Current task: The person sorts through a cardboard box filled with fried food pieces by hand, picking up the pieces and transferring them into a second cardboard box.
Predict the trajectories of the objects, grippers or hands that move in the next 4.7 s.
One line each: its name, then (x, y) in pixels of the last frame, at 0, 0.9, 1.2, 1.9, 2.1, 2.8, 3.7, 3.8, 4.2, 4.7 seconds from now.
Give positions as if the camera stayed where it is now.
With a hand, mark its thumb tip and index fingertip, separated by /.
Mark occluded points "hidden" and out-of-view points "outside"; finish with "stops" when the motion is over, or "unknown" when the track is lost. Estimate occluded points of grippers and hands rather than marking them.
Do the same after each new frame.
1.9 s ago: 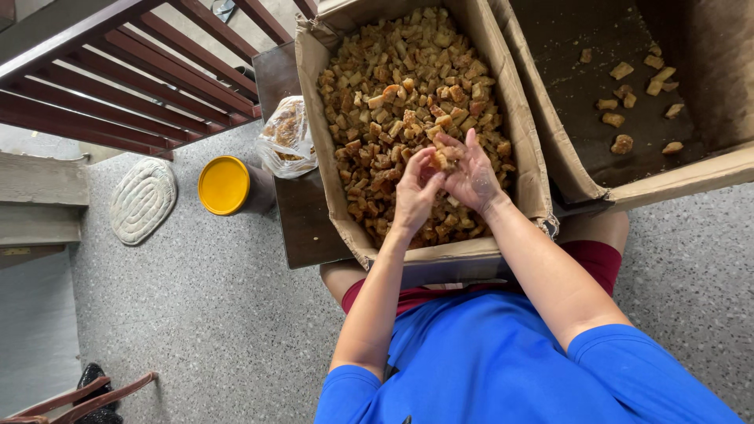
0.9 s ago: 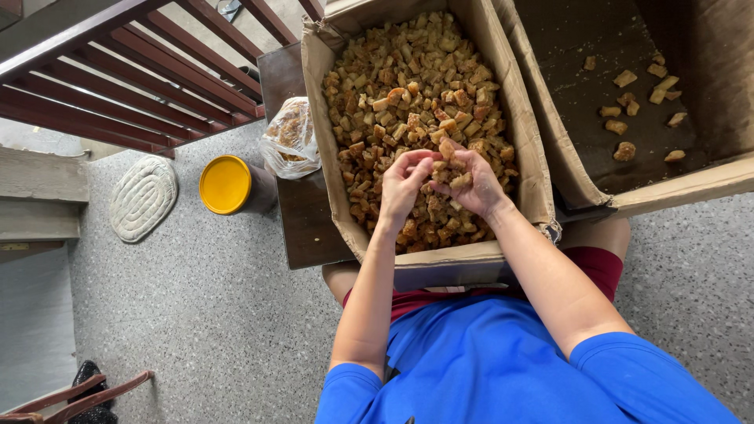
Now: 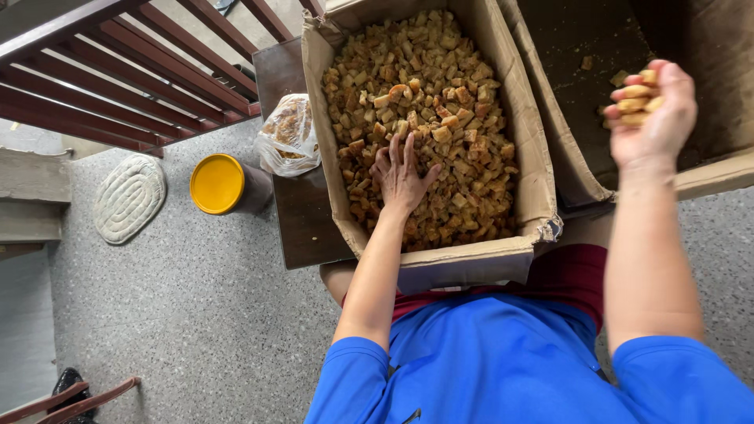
handful of fried food pieces: hidden hidden hidden (394, 185) (387, 188) (445, 162) (481, 138) (473, 139) (451, 145) (453, 151)
left hand: (440, 169)/(410, 131) (423, 186)/(403, 164) (419, 198)/(403, 171) (368, 169)/(381, 159) (369, 175)/(374, 166) (404, 132)/(431, 126) (445, 212)/(435, 174) (430, 202)/(423, 170) (428, 149)/(434, 120) (419, 132)/(421, 113)
right hand: (677, 66)/(657, 70) (446, 175)/(448, 142) (444, 185)/(425, 176) (462, 137)/(450, 123) (457, 133)/(463, 127) (478, 127)/(440, 137) (533, 115)/(494, 108) (524, 117)/(485, 111) (500, 115)/(454, 112) (480, 127)/(456, 121)

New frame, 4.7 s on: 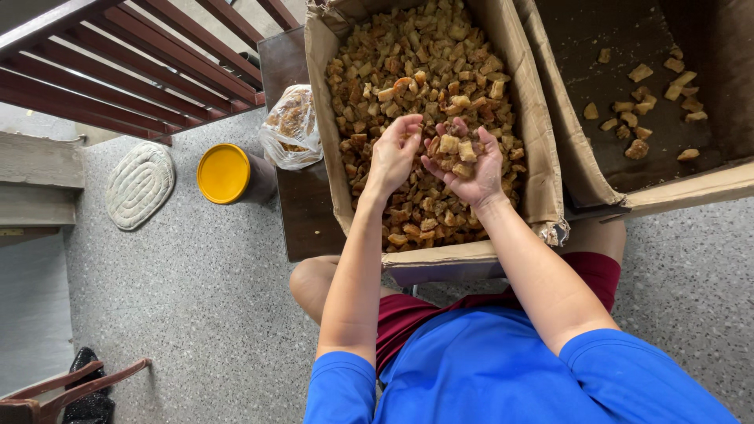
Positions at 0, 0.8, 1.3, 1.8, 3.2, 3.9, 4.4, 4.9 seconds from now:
handful of fried food pieces: (455, 152) (437, 168) (459, 152) (471, 147) (449, 164) (440, 166) (449, 162) (636, 88)
left hand: (420, 132)/(423, 113) (418, 140)/(421, 157) (395, 129)/(393, 128) (420, 182)/(432, 160) (424, 152)/(434, 144) (411, 148)/(426, 155) (431, 156)/(403, 123) (415, 169)/(380, 145)
right hand: (483, 128)/(459, 121) (434, 156)/(425, 148) (465, 136)/(457, 131) (495, 122)/(480, 114) (462, 132)/(439, 141) (442, 152)/(431, 151) (461, 131)/(435, 142) (664, 39)/(656, 53)

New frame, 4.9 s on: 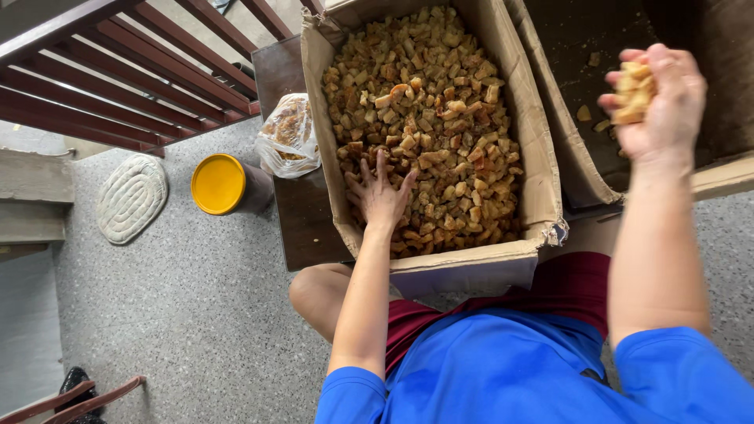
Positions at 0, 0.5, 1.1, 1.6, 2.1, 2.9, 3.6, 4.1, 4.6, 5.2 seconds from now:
handful of fried food pieces: (633, 93) (650, 142) stops
handful of fried food pieces: hidden hidden (436, 163) (452, 160) (455, 160) (460, 161) (451, 164) (453, 160) (476, 147) (470, 150)
left hand: (415, 176)/(380, 152) (425, 203)/(410, 176) (424, 158)/(423, 140) (417, 125)/(419, 119) (431, 190)/(424, 168) (435, 141)/(436, 123) (438, 155)/(437, 143) (422, 143)/(427, 136) (397, 154)/(383, 137) (413, 180)/(417, 166)
right hand: (660, 45)/(652, 58) (443, 162)/(419, 143) (468, 140)/(449, 142) (479, 129)/(445, 130) (465, 140)/(453, 129) (493, 129)/(449, 128) (461, 140)/(442, 143) (461, 148)/(450, 137) (510, 124)/(480, 121) (503, 128)/(476, 121)

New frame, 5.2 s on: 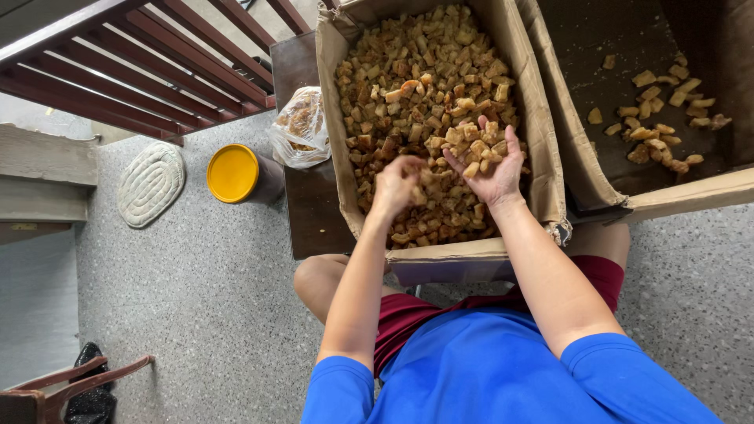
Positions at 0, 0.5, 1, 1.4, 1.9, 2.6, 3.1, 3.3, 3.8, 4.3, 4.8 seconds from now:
handful of fried food pieces: (477, 147) (474, 159) (461, 158) (487, 143) (674, 119) hidden hidden hidden hidden hidden hidden
handful of fried food pieces: hidden hidden hidden hidden hidden hidden (394, 173) (397, 174) (397, 179) (423, 164) (461, 161)
left hand: (419, 175)/(423, 161) (468, 151)/(488, 138) (413, 144)/(411, 130) (445, 187)/(428, 153) (445, 191)/(429, 165) (441, 197)/(429, 165) (394, 161)/(388, 161) (394, 163)/(393, 162) (370, 157)/(392, 155) (370, 152)/(413, 137) (420, 150)/(408, 133)
right hand: (511, 125)/(484, 118) (511, 127)/(461, 128) (489, 128)/(461, 126) (517, 117)/(491, 118) (747, 61)/outside (471, 197)/(464, 165) (449, 163)/(450, 153) (473, 143)/(469, 134) (463, 148)/(456, 146) (475, 135)/(447, 142) (488, 137)/(453, 130)

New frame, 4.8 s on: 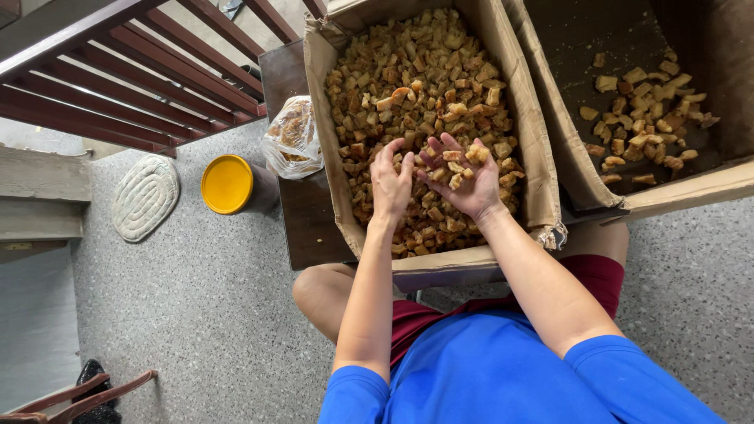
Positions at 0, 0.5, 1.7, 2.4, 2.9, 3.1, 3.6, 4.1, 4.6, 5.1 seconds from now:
handful of fried food pieces: (455, 165) (458, 164) (480, 145) (459, 162) (461, 160) (460, 160) (456, 164) (455, 162) (450, 162) (444, 179)
left hand: (413, 155)/(401, 138) (423, 183)/(415, 177) (470, 231)/(453, 184) (434, 176)/(453, 141) (411, 185)/(392, 159) (424, 217)/(403, 187) (428, 147)/(427, 154) (410, 152)/(406, 147) (410, 167)/(416, 157) (426, 173)/(431, 154)
right hand: (480, 140)/(445, 134) (473, 138)/(458, 133) (510, 128)/(492, 118) (488, 132)/(454, 124) (491, 135)/(457, 126) (486, 133)/(457, 124) (484, 133)/(447, 127) (486, 134)/(452, 127) (476, 135)/(450, 132) (440, 157)/(427, 160)

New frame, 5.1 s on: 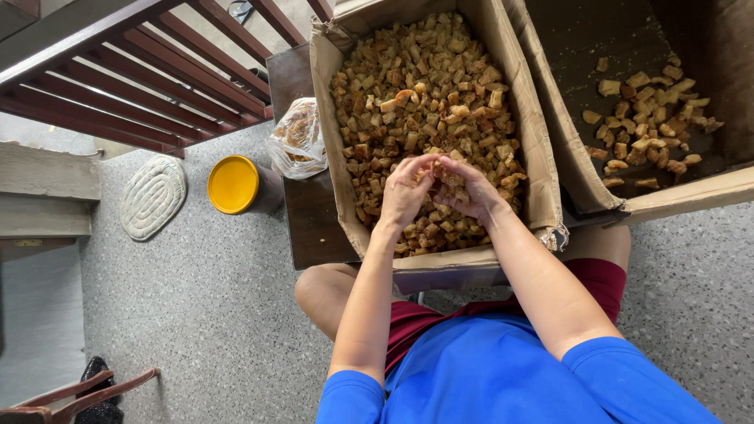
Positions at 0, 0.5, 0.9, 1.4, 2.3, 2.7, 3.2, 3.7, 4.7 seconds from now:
handful of fried food pieces: (449, 179) (446, 181) (445, 174) (448, 175) (566, 115) hidden hidden hidden hidden
handful of fried food pieces: hidden hidden hidden hidden (393, 180) (404, 176) (418, 183) (417, 179) (431, 175)
left hand: (431, 173)/(436, 154) (429, 160)/(431, 155) (412, 151)/(418, 145) (428, 154)/(433, 151) (379, 173)/(385, 162) (387, 174)/(396, 155) (408, 172)/(419, 170) (414, 174)/(414, 162) (408, 173)/(416, 160)
right hand: (445, 158)/(432, 160) (449, 166)/(438, 158) (448, 159)/(444, 158) (451, 150)/(438, 157) (596, 91)/(575, 89) (577, 95)/(577, 77) (429, 177)/(422, 172) (425, 182)/(418, 173) (442, 162)/(433, 160)

